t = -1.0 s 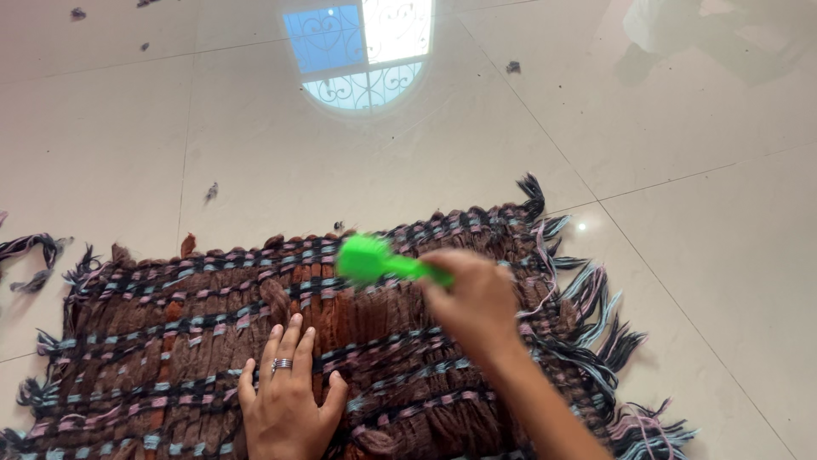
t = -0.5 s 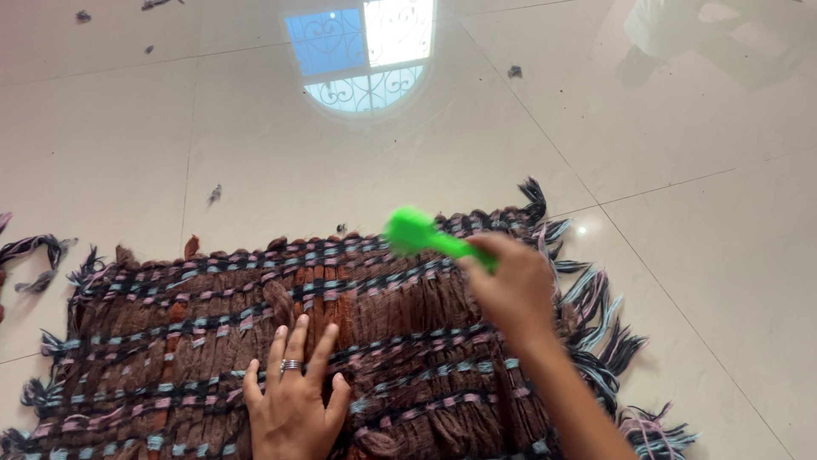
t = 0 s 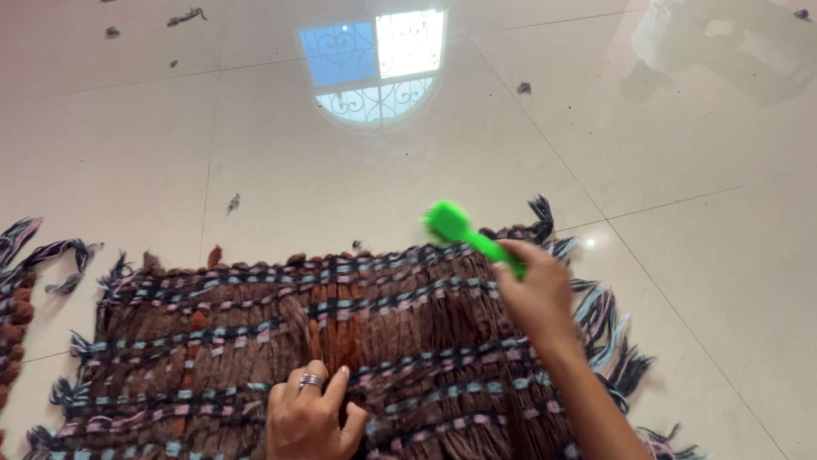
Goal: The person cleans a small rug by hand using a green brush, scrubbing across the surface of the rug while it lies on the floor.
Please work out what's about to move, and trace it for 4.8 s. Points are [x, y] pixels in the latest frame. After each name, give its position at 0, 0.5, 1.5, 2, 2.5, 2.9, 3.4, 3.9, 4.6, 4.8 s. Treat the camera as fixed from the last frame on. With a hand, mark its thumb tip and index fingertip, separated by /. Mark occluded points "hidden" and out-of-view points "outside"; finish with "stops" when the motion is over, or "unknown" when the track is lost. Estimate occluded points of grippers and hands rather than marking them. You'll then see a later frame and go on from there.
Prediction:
green scrub brush: [475, 238] [508, 238] [473, 241] [464, 245] [434, 243] [389, 258] [437, 246] [437, 251] [473, 227] [393, 266]
left hand: [351, 400]/[343, 374] [355, 394]/[342, 334] [351, 387]/[341, 336] stops
right hand: [495, 269]/[497, 250] [525, 257]/[527, 244] [523, 259]/[510, 239] [496, 245]/[497, 240] [472, 279]/[456, 258] [428, 295]/[419, 276] [474, 274]/[464, 261] [481, 278]/[468, 260] [499, 248]/[496, 232] [428, 280]/[422, 266]

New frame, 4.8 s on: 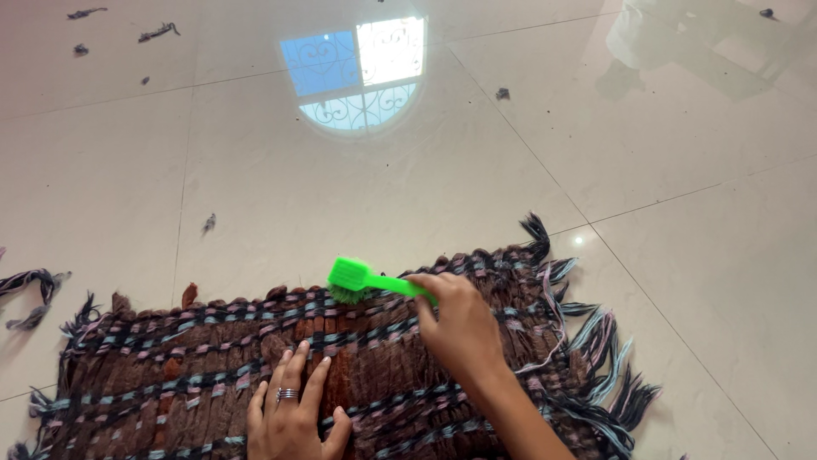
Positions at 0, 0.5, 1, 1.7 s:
green scrub brush: [379, 282] [399, 276] [410, 259] [475, 243]
right hand: [416, 296]/[410, 282] [447, 288]/[444, 272] [453, 284]/[449, 268] [508, 255]/[519, 261]

